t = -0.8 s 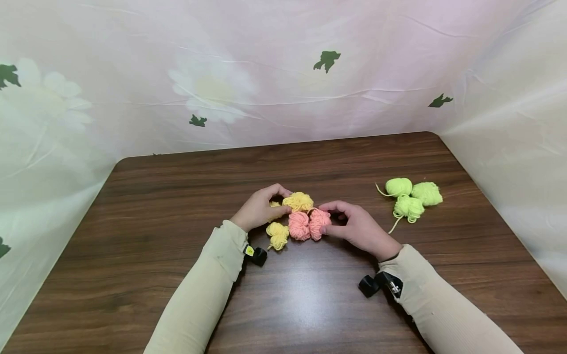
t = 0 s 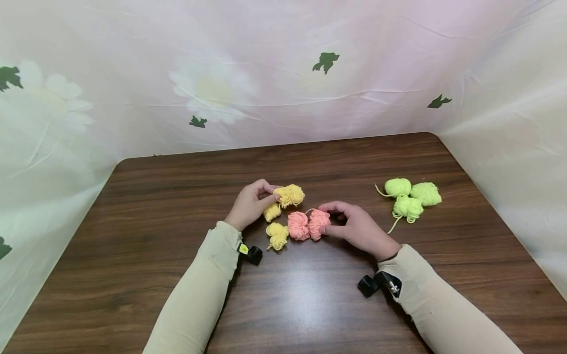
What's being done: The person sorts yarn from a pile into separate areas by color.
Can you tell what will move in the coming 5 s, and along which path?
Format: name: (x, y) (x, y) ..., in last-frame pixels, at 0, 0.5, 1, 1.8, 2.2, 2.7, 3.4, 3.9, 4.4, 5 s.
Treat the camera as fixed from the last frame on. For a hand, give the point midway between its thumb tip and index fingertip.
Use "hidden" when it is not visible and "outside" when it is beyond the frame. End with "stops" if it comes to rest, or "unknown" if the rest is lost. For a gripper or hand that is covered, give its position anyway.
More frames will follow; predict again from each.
large yellow yarn ball: (290, 195) (281, 189) (269, 186) (247, 187) (237, 188) (226, 191) (213, 194) (212, 198) stops
left hand: (281, 197) (272, 191) (260, 189) (238, 190) (228, 191) (218, 191) (205, 192) (204, 193) (202, 189) (195, 178)

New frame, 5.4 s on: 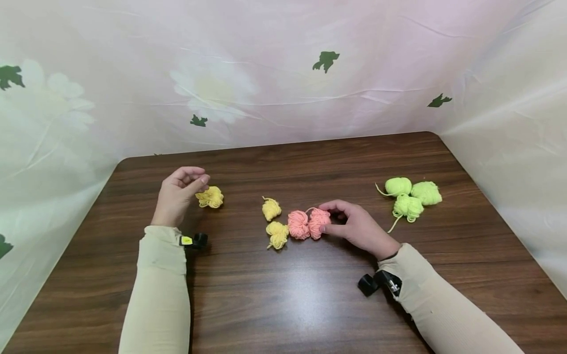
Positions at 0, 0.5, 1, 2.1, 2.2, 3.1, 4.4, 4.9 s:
small smooth yellow yarn ball: (271, 208) (271, 208) (271, 208) (271, 208) (271, 208) (273, 209) (263, 200) (252, 192)
left hand: (208, 175) (231, 182) (245, 187) (267, 203) (268, 204) (277, 210) (266, 203) (256, 194)

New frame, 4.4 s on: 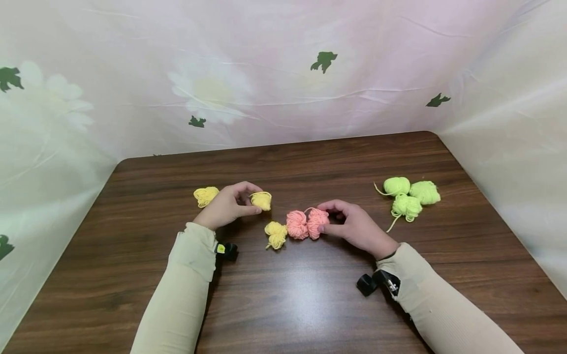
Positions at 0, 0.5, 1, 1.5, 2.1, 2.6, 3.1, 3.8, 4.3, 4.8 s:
small smooth yellow yarn ball: (261, 201) (251, 192) (239, 187) (209, 180) (187, 183) (176, 187) (182, 199) (190, 200) stops
left hand: (265, 203) (254, 195) (241, 189) (211, 180) (188, 185) (178, 188) (185, 199) (192, 199) (191, 188) (207, 185)

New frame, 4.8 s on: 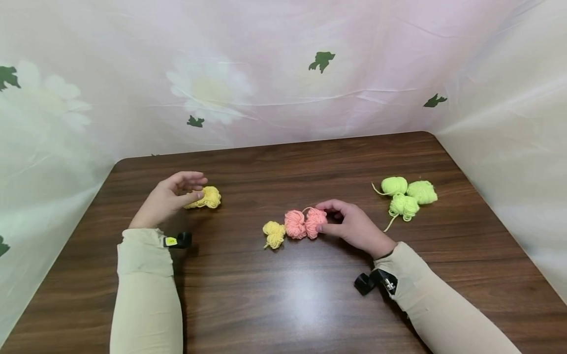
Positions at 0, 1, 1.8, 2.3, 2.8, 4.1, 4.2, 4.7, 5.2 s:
small lumpy yellow yarn ball: (274, 234) (274, 234) (274, 234) (274, 234) (274, 233) (272, 228) (272, 228) (273, 228) (270, 219)
left hand: (206, 185) (238, 198) (262, 214) (273, 223) (279, 230) (279, 231) (278, 230) (277, 227) (271, 218)

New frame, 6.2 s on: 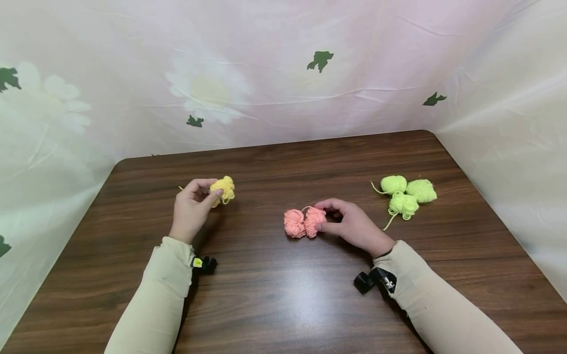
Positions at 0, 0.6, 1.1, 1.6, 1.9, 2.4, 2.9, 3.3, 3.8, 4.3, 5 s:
small lumpy yellow yarn ball: (223, 189) (184, 181) (168, 187) (169, 196) stops
left hand: (221, 186) (180, 179) (162, 184) (162, 192) (166, 192) (166, 192) (166, 184) (189, 180) (234, 187) (251, 194) (284, 215)

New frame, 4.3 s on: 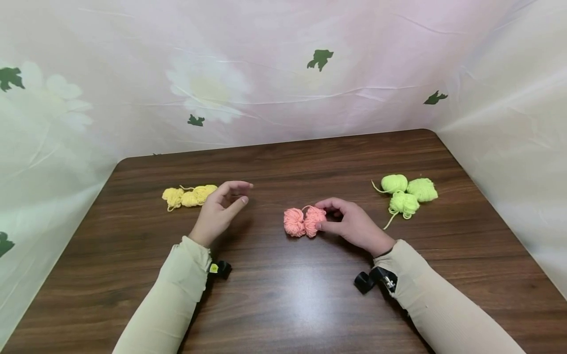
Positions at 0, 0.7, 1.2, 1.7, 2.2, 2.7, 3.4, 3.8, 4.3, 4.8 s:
pink yarn ball with loose strand: (315, 221) (315, 221) (314, 221) (314, 224) (315, 218) (312, 206) (310, 191) (310, 187) (311, 190) (310, 192)
left hand: (251, 193) (284, 213) (299, 222) (301, 226) (300, 226) (300, 226) (300, 226) (300, 226) (298, 224) (292, 216)
right hand: (320, 218) (320, 217) (318, 220) (316, 223) (319, 218) (319, 206) (316, 191) (316, 186) (318, 187) (324, 193)

